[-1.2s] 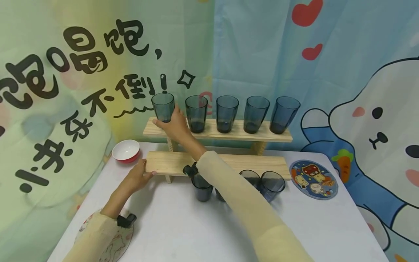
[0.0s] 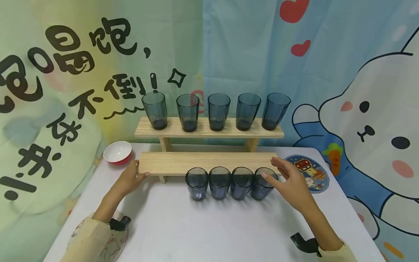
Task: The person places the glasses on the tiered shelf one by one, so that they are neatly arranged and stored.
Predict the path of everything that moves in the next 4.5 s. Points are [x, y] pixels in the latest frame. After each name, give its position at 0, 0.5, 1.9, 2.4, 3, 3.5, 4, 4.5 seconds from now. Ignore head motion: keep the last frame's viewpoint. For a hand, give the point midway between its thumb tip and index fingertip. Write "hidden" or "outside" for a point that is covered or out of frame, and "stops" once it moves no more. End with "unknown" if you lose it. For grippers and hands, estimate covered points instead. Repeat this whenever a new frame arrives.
dark blue drinking glass: [263, 183] [263, 184] [265, 185] [270, 180] [280, 158] [276, 152] stops
right hand: [270, 165] [271, 181] [268, 182] [275, 177] [284, 159] [281, 150] stops

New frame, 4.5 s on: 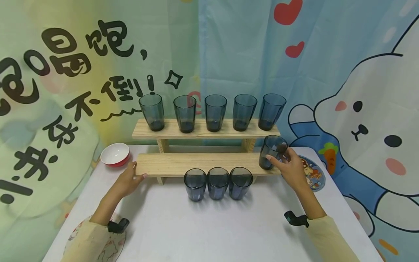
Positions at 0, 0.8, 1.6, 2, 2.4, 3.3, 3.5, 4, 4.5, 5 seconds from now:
dark blue drinking glass: [240, 183] [240, 183] [240, 183] [240, 184] [240, 184] [242, 154] [240, 151] [237, 151] stops
right hand: [276, 151] [279, 168] [246, 180] [245, 179] [245, 180] [246, 151] [243, 148] [240, 147] stops

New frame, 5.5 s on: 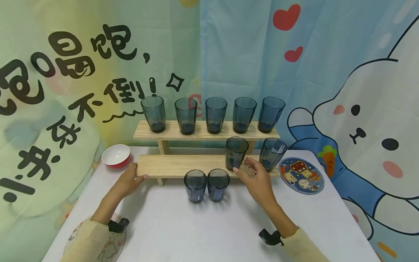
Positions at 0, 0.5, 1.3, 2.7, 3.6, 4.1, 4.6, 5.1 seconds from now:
dark blue drinking glass: [218, 185] [218, 185] [218, 185] [209, 156] [200, 152] stops
right hand: [244, 161] [231, 179] [222, 183] [213, 154] [206, 147] [205, 148] [204, 149] [207, 152]

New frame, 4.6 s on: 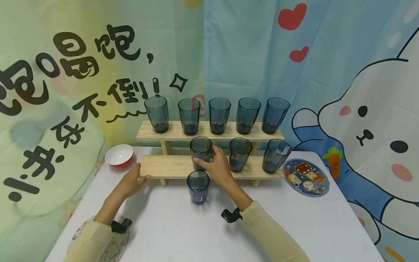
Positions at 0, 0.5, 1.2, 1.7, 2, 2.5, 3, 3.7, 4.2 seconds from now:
dark blue drinking glass: [198, 187] [198, 187] [198, 187] [198, 187] [198, 186] [197, 187] [188, 183] [169, 163] [165, 155]
right hand: [207, 150] [210, 153] [211, 179] [205, 184] [205, 184] [203, 184] [194, 180] [176, 160] [173, 151]

